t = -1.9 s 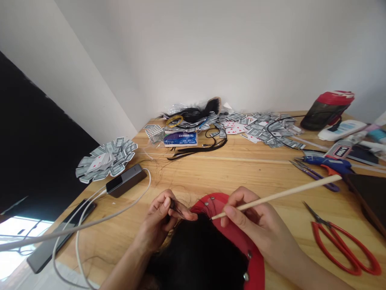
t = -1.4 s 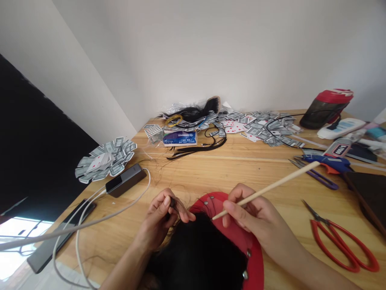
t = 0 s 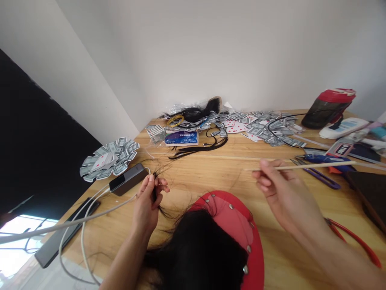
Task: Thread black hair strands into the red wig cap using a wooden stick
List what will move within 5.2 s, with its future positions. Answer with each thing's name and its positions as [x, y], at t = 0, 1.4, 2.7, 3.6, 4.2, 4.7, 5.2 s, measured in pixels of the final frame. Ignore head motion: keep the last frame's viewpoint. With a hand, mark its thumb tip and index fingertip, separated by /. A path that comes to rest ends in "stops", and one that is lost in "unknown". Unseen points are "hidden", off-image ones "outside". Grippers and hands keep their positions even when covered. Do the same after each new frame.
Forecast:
wooden stick: [304, 167] [295, 219] [299, 222] [300, 225] [286, 192] [268, 187] [269, 188]
small bundle of black hair strands: [155, 177] [178, 190] [179, 190] [179, 191] [172, 187] [193, 223] hidden
left hand: [159, 174]/[157, 184] [177, 186]/[179, 200] [177, 187]/[178, 202] [178, 187]/[179, 201] [172, 183]/[172, 196] [213, 222]/[203, 247] [212, 214]/[218, 228]
right hand: [259, 161]/[268, 172] [223, 212]/[235, 226] [226, 210]/[235, 226] [227, 210]/[233, 228] [225, 200]/[234, 214] [224, 195]/[234, 208] [225, 196]/[233, 207]

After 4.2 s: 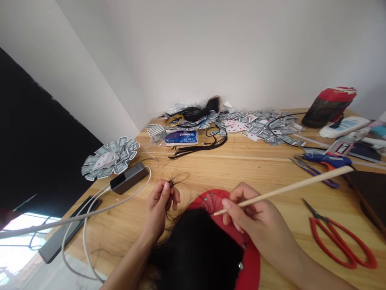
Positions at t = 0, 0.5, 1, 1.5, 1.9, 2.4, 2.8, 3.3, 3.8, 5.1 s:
wooden stick: [281, 191] [264, 186] [264, 187] [263, 186] [262, 185] [258, 184] [258, 184] [270, 189] [267, 188] [274, 202]
small bundle of black hair strands: [171, 185] [190, 221] hidden hidden hidden hidden hidden [176, 217] [172, 212] [170, 207]
left hand: [171, 181]/[171, 194] [209, 220]/[199, 244] [209, 212]/[215, 225] [207, 210]/[206, 224] [204, 214]/[203, 220] [188, 229]/[186, 244] [179, 243]/[182, 264] [174, 211]/[180, 224] [171, 207]/[172, 223] [168, 205]/[170, 216]
right hand: [221, 198]/[231, 212] [221, 194]/[231, 207] [221, 195]/[229, 206] [221, 194]/[230, 206] [221, 192]/[230, 204] [222, 190]/[227, 202] [222, 190]/[229, 203] [222, 197]/[228, 209] [225, 195]/[233, 208] [215, 205]/[215, 218]

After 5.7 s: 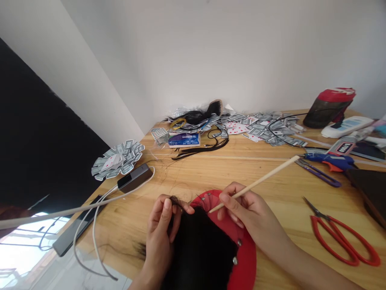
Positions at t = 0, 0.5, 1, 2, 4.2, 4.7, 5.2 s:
wooden stick: [254, 184] [251, 182] [255, 180] [278, 192] [260, 207] [269, 207] [276, 200]
small bundle of black hair strands: [174, 201] [177, 206] [166, 213] hidden hidden hidden hidden
left hand: [171, 197]/[178, 211] [173, 202]/[180, 215] [164, 209]/[170, 217] unknown
right hand: [220, 191]/[222, 205] [218, 191]/[222, 205] [222, 187]/[228, 203] [222, 186]/[220, 201] [231, 199]/[232, 204] [230, 198]/[232, 204] [231, 193]/[231, 202]

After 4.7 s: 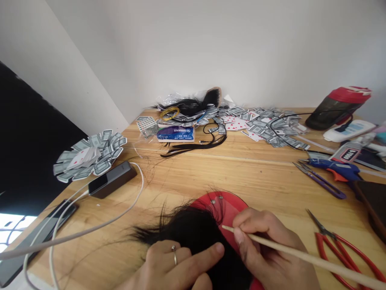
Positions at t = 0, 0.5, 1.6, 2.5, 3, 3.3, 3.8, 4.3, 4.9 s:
wooden stick: [298, 255] [309, 246] [324, 218] [306, 207] [305, 205] [301, 205] [326, 239] [327, 248] [324, 266]
small bundle of black hair strands: hidden hidden hidden hidden hidden [174, 237] [177, 230] [176, 228] [176, 226]
right hand: [236, 227]/[241, 241] [237, 220]/[238, 235] [236, 213]/[245, 226] [237, 209]/[242, 221] [236, 208]/[243, 221] [232, 208]/[241, 218] [235, 217]/[242, 231] [235, 222]/[244, 236] [238, 223]/[248, 241]

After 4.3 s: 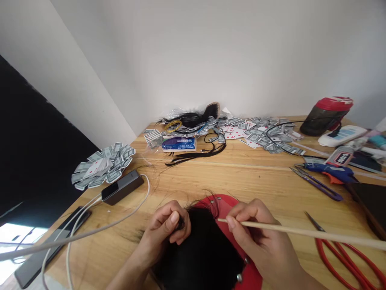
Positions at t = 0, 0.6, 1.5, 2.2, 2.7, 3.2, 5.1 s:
wooden stick: [303, 232] [301, 246] [306, 228] [327, 228] [324, 252] outside hidden
small bundle of black hair strands: [180, 222] [180, 220] [158, 204] [160, 150] [252, 188] [263, 191] [268, 213]
left hand: [177, 212]/[179, 229] [177, 211]/[179, 229] [157, 201]/[157, 210] [160, 149]/[173, 166] [246, 188]/[259, 203] [234, 175]/[236, 195] [255, 201]/[250, 223]
right hand: [230, 216]/[238, 228] [232, 217]/[241, 231] [232, 209]/[237, 223] [241, 199]/[234, 205] [252, 197]/[247, 198] [269, 186]/[273, 201] unknown

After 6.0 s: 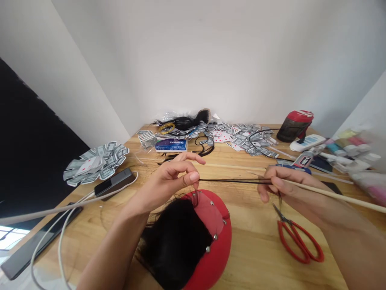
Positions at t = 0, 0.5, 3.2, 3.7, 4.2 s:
wooden stick: [323, 193] [340, 175] hidden [235, 174] [147, 242]
small bundle of black hair strands: [235, 180] [208, 159] [166, 162] [153, 128] [153, 117]
left hand: [204, 173]/[195, 192] [160, 142]/[161, 161] [162, 136]/[161, 137] [148, 120]/[147, 119] [151, 114]/[149, 112]
right hand: [267, 177]/[266, 192] [263, 158]/[267, 173] unknown

